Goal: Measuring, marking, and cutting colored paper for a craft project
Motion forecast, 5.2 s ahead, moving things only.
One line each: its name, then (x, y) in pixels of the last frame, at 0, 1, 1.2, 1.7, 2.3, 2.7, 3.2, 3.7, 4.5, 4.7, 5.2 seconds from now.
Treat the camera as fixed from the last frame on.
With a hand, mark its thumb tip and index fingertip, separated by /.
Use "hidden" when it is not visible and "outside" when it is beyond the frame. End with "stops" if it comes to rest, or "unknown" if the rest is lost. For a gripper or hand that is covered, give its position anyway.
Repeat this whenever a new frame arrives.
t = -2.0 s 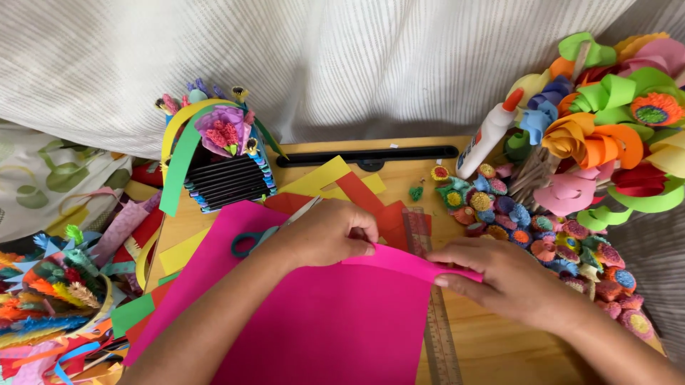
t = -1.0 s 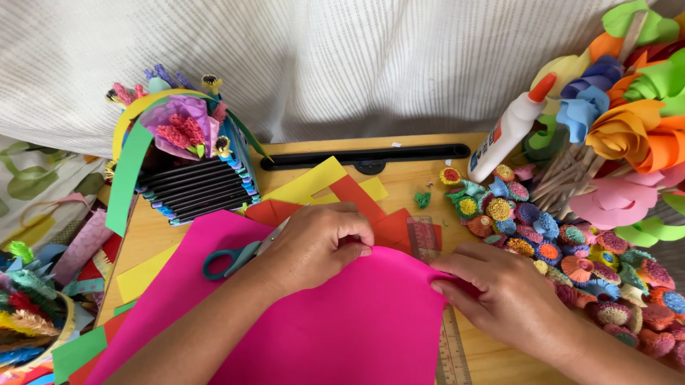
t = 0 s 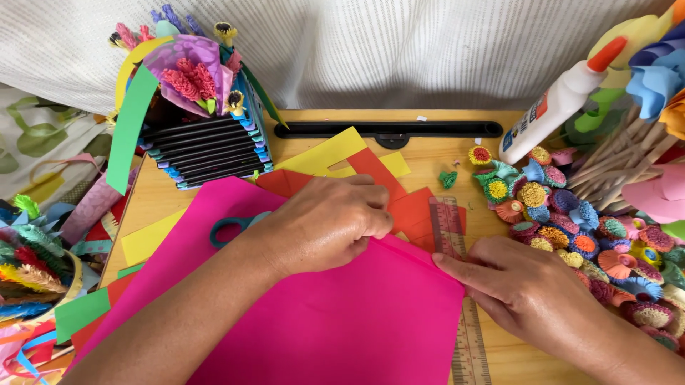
left hand: (365, 234)/(371, 234) (369, 235)/(370, 244) (368, 232)/(371, 243) (368, 234)/(371, 244) (372, 234)/(370, 245) (368, 233)/(353, 247) (353, 220)/(371, 238) (346, 236)/(352, 253) (381, 278)/(400, 233) (388, 284)/(393, 247) (384, 276)/(415, 236)
right hand: (468, 282)/(438, 257) (461, 284)/(433, 259) (460, 284)/(432, 261) (460, 286)/(430, 260) (461, 287)/(433, 262) (461, 285)/(432, 261) (461, 281)/(431, 259) (458, 283)/(430, 260) (452, 278)/(433, 261) (455, 280)/(434, 262) (460, 278)/(439, 253)

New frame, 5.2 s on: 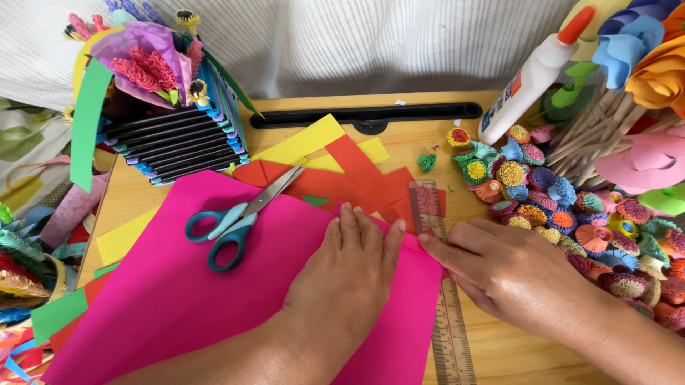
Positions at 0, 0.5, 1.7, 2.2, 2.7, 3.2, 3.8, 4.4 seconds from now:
narrow pink paper strip: (387, 229) (386, 230) (391, 232) (384, 212) (393, 212) stops
left hand: (371, 265)/(400, 223) (371, 261)/(399, 222) (377, 267)/(411, 228) (382, 248)/(401, 206) (428, 303)/(417, 213) stops
right hand: (445, 263)/(424, 239) (445, 264)/(423, 240) (456, 256)/(423, 234) (440, 254)/(428, 232) (437, 247)/(430, 223) (453, 257)/(436, 238) (447, 261)/(438, 244) (448, 265)/(447, 254)

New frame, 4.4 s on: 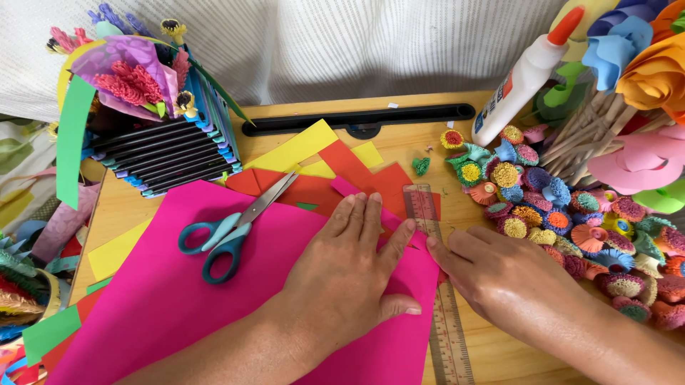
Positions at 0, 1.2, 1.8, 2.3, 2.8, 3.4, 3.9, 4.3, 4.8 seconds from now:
narrow pink paper strip: (390, 220) (399, 219) (402, 220) (388, 213) (388, 212) (390, 214) (373, 195) stops
left hand: (421, 310)/(412, 219) (425, 310)/(419, 222) (425, 306)/(419, 224) (427, 309)/(420, 224) (425, 309)/(419, 223) (426, 310)/(416, 223) (435, 320)/(411, 221) (428, 315)/(416, 221) (427, 314)/(416, 222)
right hand: (444, 268)/(442, 258) (443, 257)/(436, 237) (453, 253)/(450, 248) (461, 271)/(453, 254) (475, 277)/(452, 250) (462, 273)/(457, 261) (429, 254)/(424, 238) (443, 263)/(432, 241) (452, 268)/(440, 248)

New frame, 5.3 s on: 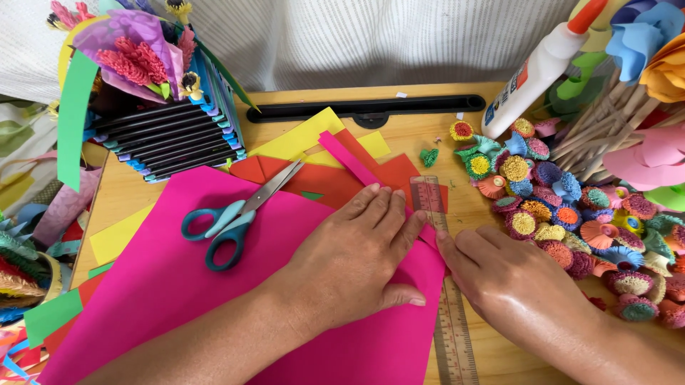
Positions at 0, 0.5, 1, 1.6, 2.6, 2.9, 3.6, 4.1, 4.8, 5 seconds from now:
narrow pink paper strip: (377, 184) (377, 183) (380, 186) (378, 187) (378, 187) (378, 187) (377, 186) (375, 188) (391, 211) (378, 200)
left hand: (428, 304)/(420, 212) (427, 306)/(419, 213) (438, 318)/(427, 216) (431, 317)/(418, 220) (430, 317)/(417, 217) (430, 317)/(420, 217) (427, 315)/(417, 214) (425, 316)/(417, 216) (394, 232)/(395, 195) (342, 184)/(364, 161)
right hand: (452, 265)/(443, 239) (455, 265)/(445, 244) (449, 270)/(438, 239) (438, 260)/(435, 233) (445, 264)/(437, 238) (471, 273)/(432, 231) (483, 290)/(430, 229) (525, 313)/(441, 254) (441, 256)/(454, 257) (442, 259)/(448, 257)

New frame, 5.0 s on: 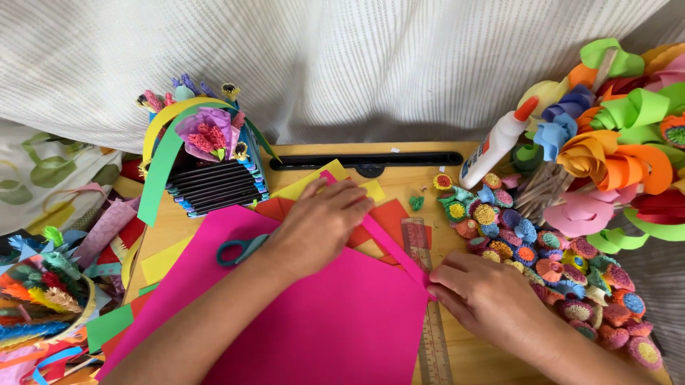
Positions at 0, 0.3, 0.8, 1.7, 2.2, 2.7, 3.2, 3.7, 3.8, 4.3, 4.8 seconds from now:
narrow pink paper strip: (381, 236) (379, 238) (405, 220) (486, 231) (487, 256) (480, 267) (517, 255) (538, 233) (541, 230) (555, 241) (539, 236)
teal-handled scissors: (260, 242) (260, 242) (260, 242) (260, 242) (260, 242) (271, 241) (298, 214) (391, 222) (389, 226) (402, 243) (401, 245)
left hand: (352, 222)/(370, 205) (349, 214)/(362, 212) (363, 197)/(364, 203) (328, 165)/(329, 156) (360, 214)/(361, 195) (248, 258)/(245, 234) (284, 257)/(294, 222) (411, 259)/(401, 224) (407, 263)/(401, 223) (414, 278)/(400, 243) (410, 276)/(393, 253)
right hand: (433, 287)/(438, 286) (432, 290)/(424, 276) (458, 253)/(457, 236) (478, 205)/(417, 182) (398, 232)/(392, 208) (393, 240)/(386, 231) (404, 227)/(406, 212) (428, 208)/(437, 199) (432, 206)/(444, 198) (430, 210)/(438, 201) (427, 213)/(437, 201)

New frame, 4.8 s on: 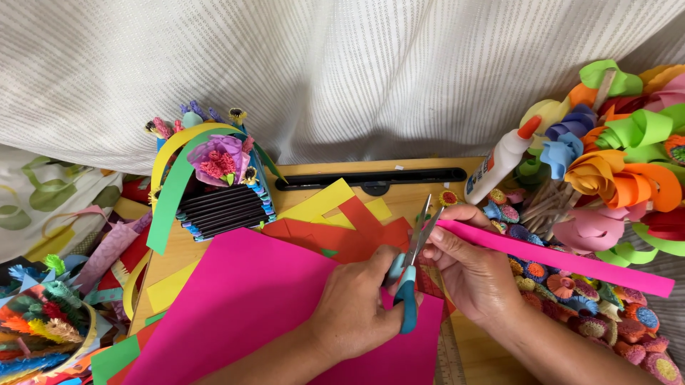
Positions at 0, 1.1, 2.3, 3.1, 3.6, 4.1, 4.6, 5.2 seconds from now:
narrow pink paper strip: (548, 257) (556, 261) (558, 262) (553, 259) (557, 259) (561, 262) (561, 261) (552, 256)
left hand: (419, 299)/(400, 276) (401, 303)/(399, 284) (403, 306)/(404, 287) (420, 312)/(406, 290) (408, 310)/(406, 291) stops

